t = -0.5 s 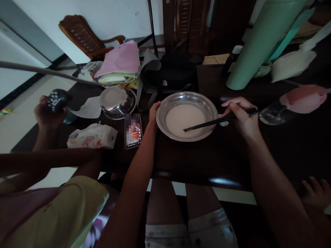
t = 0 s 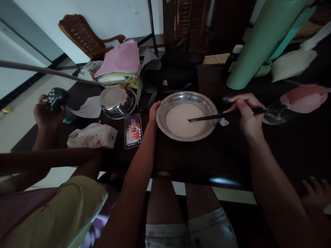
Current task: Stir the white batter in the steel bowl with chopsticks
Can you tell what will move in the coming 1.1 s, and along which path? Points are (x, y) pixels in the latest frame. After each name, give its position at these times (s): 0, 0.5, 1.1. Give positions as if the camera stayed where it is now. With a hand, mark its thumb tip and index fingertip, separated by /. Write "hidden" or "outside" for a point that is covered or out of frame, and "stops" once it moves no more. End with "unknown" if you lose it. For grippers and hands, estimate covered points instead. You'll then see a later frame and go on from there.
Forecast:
pair of black chopsticks: (226, 115) (216, 115) (216, 115)
right hand: (234, 99)/(228, 103) (222, 105)/(218, 106) (220, 106)/(217, 106)

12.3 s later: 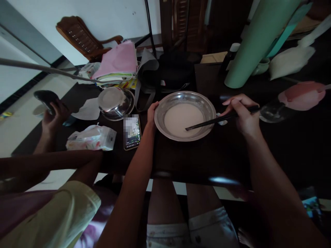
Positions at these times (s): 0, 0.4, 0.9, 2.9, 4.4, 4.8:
pair of black chopsticks: (222, 118) (216, 114) (209, 116) (224, 116) (208, 118) (213, 120)
right hand: (229, 100)/(223, 105) (222, 102)/(218, 106) (214, 107)/(211, 110) (232, 98)/(226, 101) (212, 109)/(210, 110) (218, 106)/(214, 109)

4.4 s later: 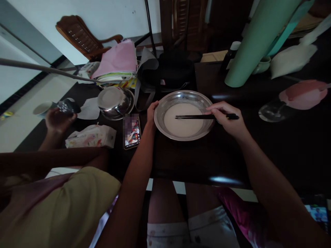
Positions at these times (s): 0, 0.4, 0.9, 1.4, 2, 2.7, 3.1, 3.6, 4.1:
pair of black chopsticks: (207, 117) (213, 120) (223, 117) (224, 114) (225, 115) (213, 116) (218, 112) (209, 114) (206, 119)
right hand: (212, 108)/(209, 110) (217, 106)/(214, 108) (228, 99)/(223, 103) (231, 97)/(225, 101) (232, 96)/(226, 100) (222, 100)/(217, 104) (225, 99)/(222, 101) (214, 106)/(210, 107) (212, 109)/(208, 112)

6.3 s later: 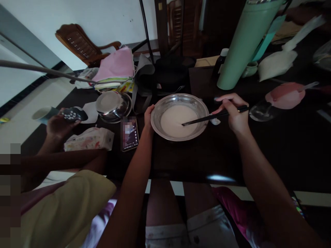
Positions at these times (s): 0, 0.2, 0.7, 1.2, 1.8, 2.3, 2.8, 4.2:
pair of black chopsticks: (215, 116) (202, 120) (206, 120) (212, 118) (208, 118) (215, 117) (214, 114) (201, 119)
right hand: (220, 99)/(214, 102) (206, 108)/(202, 110) (210, 105)/(206, 109) (216, 102)/(211, 106) (211, 105)/(208, 108) (218, 100)/(213, 104) (219, 99)/(214, 102) (206, 108)/(202, 111)

